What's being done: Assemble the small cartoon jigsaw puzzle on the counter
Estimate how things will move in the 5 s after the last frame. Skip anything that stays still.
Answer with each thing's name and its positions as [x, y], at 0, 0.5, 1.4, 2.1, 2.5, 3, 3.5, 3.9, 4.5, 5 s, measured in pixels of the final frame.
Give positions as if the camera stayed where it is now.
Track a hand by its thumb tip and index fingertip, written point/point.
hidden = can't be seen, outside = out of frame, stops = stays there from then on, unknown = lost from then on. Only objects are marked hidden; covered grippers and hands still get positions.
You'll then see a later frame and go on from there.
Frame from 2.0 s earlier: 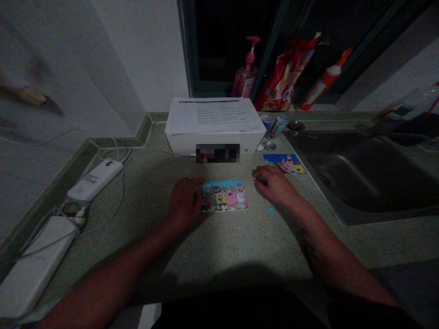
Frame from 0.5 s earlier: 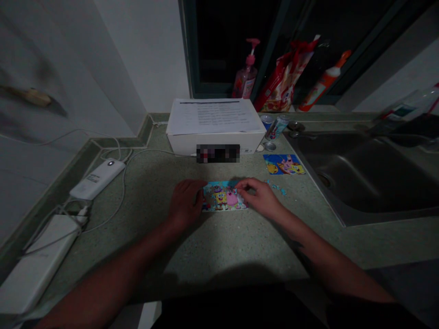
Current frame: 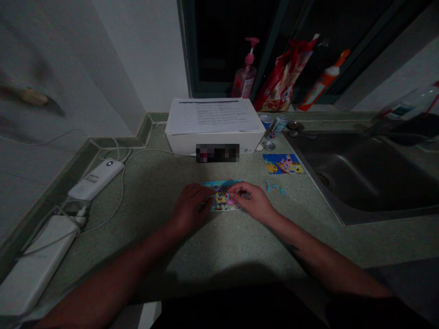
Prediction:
small multicolored puzzle piece: [228, 192] [225, 198] [221, 203] [217, 196] [216, 197] [216, 200] [221, 205] [219, 203] [218, 201] [221, 199]
left hand: [212, 198]/[216, 195] [219, 207]/[225, 203] [218, 206]/[221, 203] [204, 192]/[207, 191] [202, 190]/[205, 189] [203, 192]/[207, 190] [219, 208]/[218, 206] [216, 202]/[216, 205] [214, 206]/[218, 207] [210, 200]/[215, 200]
right hand: [230, 195]/[228, 193] [224, 201]/[225, 201] [222, 205]/[223, 202] [219, 214]/[217, 206] [217, 215]/[218, 209] [218, 209]/[219, 208] [225, 204]/[221, 204] [224, 205]/[221, 205] [222, 205]/[219, 199] [223, 203]/[220, 197]

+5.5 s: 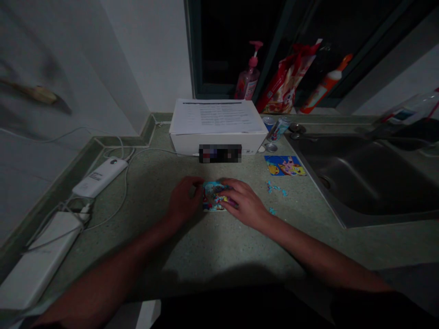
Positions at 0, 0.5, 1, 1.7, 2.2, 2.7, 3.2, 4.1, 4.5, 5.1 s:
small multicolored puzzle piece: [217, 196] [212, 195] [208, 196] [208, 196] [208, 196] [208, 196] [208, 196] [207, 196] hidden hidden
left hand: [198, 186]/[203, 183] [198, 186]/[203, 183] [197, 186]/[201, 183] [197, 187]/[201, 182] [197, 187]/[202, 183] [198, 188]/[203, 184] [199, 188]/[203, 184] [205, 201]/[207, 199] [207, 207]/[208, 198] [208, 209]/[209, 198]
right hand: [221, 202]/[217, 197] [214, 200]/[211, 195] [211, 204]/[209, 199] [212, 206]/[209, 198] [211, 205]/[209, 201] [210, 204]/[209, 200] [211, 204]/[210, 200] [214, 203]/[211, 201] [213, 205]/[209, 200] [212, 210]/[209, 200]

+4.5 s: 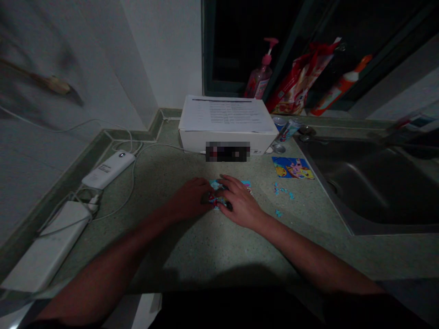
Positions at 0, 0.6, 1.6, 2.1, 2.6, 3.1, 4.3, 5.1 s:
light blue patterned puzzle piece: [285, 190] [285, 190] [285, 190] [285, 190] [285, 190] [285, 190] [279, 187] [224, 188]
left hand: [213, 205]/[214, 196] [214, 207]/[214, 197] [214, 206]/[215, 198] [206, 191]/[210, 187] [205, 189]/[211, 186] [204, 187]/[208, 184] [205, 187]/[211, 184] [218, 197]/[217, 196]
right hand: [219, 204]/[215, 198] [218, 208]/[215, 198] [217, 210]/[214, 201] [225, 200]/[220, 192] [285, 167]/[280, 166] [293, 186]/[288, 188] [284, 189]/[284, 188] [228, 190]/[225, 188]

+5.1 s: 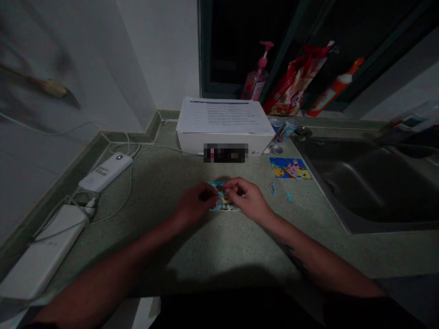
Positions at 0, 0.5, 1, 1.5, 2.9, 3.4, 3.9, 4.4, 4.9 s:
light blue patterned puzzle piece: [222, 189] [221, 194] [220, 190] [214, 188] stops
left hand: [216, 198]/[215, 197] [216, 197]/[215, 197] [210, 191]/[211, 190] [203, 185]/[206, 185] [210, 190]/[210, 188] [210, 192]/[212, 189] [213, 192]/[213, 188] [210, 191]/[211, 184] [206, 189]/[208, 182]
right hand: [226, 192]/[223, 189] [221, 198]/[219, 190] [224, 194]/[222, 189] [220, 196]/[217, 192] [219, 194]/[217, 189] [219, 195]/[214, 189] [217, 199]/[215, 196] [219, 197]/[215, 191] [220, 197]/[215, 192]

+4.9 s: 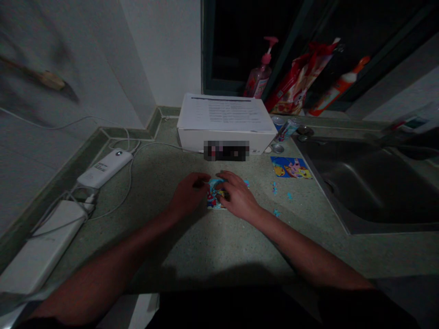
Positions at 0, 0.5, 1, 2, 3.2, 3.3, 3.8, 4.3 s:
left hand: [206, 187]/[208, 180] [206, 187]/[209, 181] [207, 187]/[210, 181] [207, 187]/[209, 181] [201, 179]/[201, 178] stops
right hand: [220, 196]/[215, 190] [220, 196]/[216, 191] [217, 196]/[214, 190] [220, 194]/[216, 194] [290, 183]/[285, 184] [289, 186]/[283, 188] [295, 194]/[292, 195] [289, 198]/[288, 196]

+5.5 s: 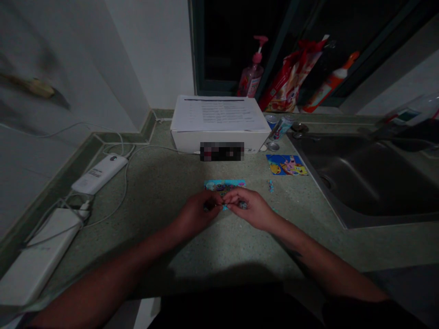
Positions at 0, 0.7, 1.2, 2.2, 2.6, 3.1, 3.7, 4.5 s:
turquoise puzzle piece: [225, 207] [221, 200] [221, 200] [213, 187] stops
left hand: [220, 207]/[220, 206] [220, 204]/[218, 200] [220, 205]/[217, 201] [203, 187]/[206, 185] stops
right hand: [228, 205]/[224, 202] [225, 206]/[223, 199] [225, 204]/[221, 198] [221, 190]/[218, 186] stops

